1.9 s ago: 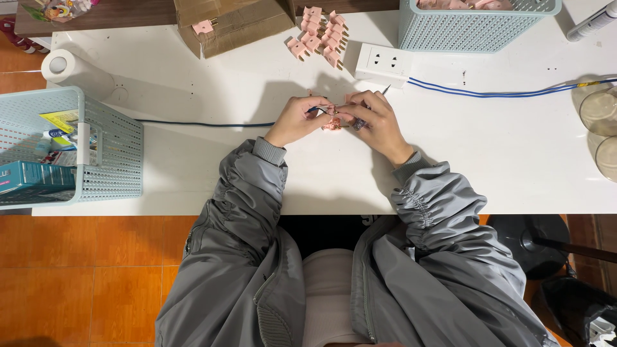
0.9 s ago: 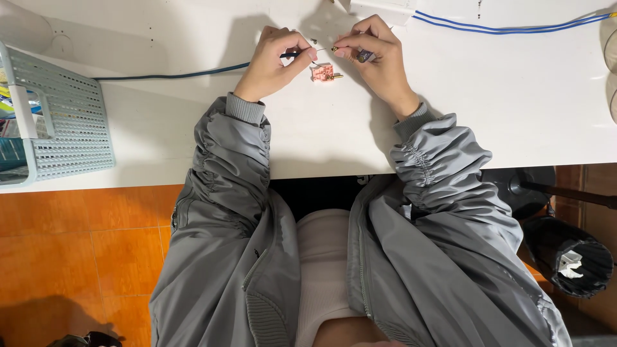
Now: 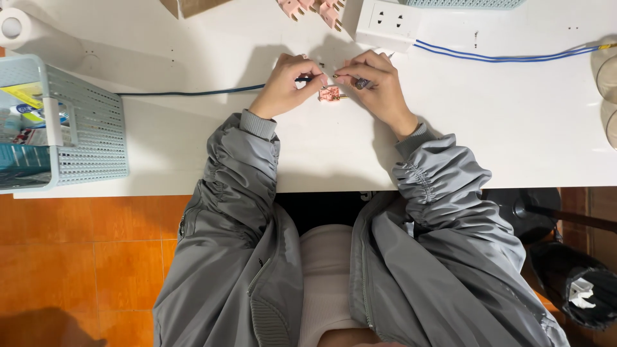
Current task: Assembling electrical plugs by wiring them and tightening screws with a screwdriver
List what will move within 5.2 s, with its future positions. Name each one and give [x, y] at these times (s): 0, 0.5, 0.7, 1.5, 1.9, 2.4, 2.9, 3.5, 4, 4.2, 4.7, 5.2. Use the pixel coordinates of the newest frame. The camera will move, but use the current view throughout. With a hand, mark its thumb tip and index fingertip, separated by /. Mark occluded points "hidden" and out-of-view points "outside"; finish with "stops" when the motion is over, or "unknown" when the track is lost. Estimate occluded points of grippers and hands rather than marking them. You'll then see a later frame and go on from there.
brass plug pin: [335, 75] [335, 81] [336, 85] [336, 90] [335, 90] [338, 90] hidden hidden hidden hidden hidden hidden
left hand: [326, 77]/[319, 88] [328, 82]/[322, 91] [328, 86]/[324, 93] [328, 104]/[328, 92] [326, 101]/[326, 97] [325, 97]/[331, 94] [324, 98]/[331, 83] [322, 100]/[325, 82] stops
right hand: [338, 77]/[336, 73] [335, 86]/[335, 80] [337, 88]/[336, 81] [334, 92]/[336, 92] [341, 88]/[338, 92] [346, 93]/[342, 91] [337, 90]/[336, 81] stops

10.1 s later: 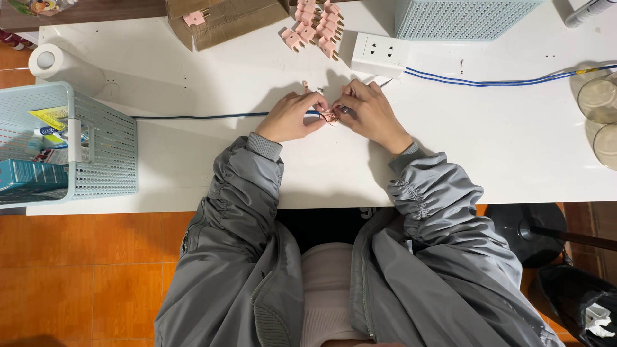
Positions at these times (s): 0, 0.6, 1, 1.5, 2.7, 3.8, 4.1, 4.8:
clear-handled tester screwdriver: [363, 99] [362, 98] [377, 80] [379, 70] [363, 77] [356, 80] stops
left hand: [322, 122]/[324, 109] [322, 123]/[325, 109] [322, 121]/[325, 109] [327, 122]/[327, 120] [328, 125]/[326, 122] [327, 124]/[324, 122] [327, 124]/[324, 121] [332, 116]/[330, 120]
right hand: [334, 114]/[338, 105] [332, 115]/[338, 109] [365, 78]/[362, 68] [379, 68]/[380, 68] [367, 85]/[372, 77] [337, 121]/[342, 115] [338, 122]/[342, 116] [334, 120]/[335, 113]

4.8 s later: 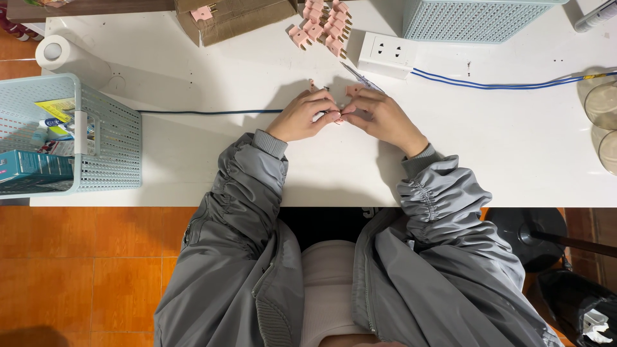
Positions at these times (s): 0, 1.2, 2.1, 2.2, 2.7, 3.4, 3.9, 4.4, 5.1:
left hand: [339, 114]/[336, 118] [337, 102]/[332, 113] [339, 100]/[340, 109] [340, 101]/[339, 110] [340, 107]/[339, 114] [333, 121]/[336, 116] stops
right hand: [341, 118]/[342, 112] [340, 106]/[340, 103] [346, 101]/[343, 100] [343, 103]/[342, 100] [342, 107]/[343, 104] [348, 118]/[346, 111] [342, 116]/[343, 114] stops

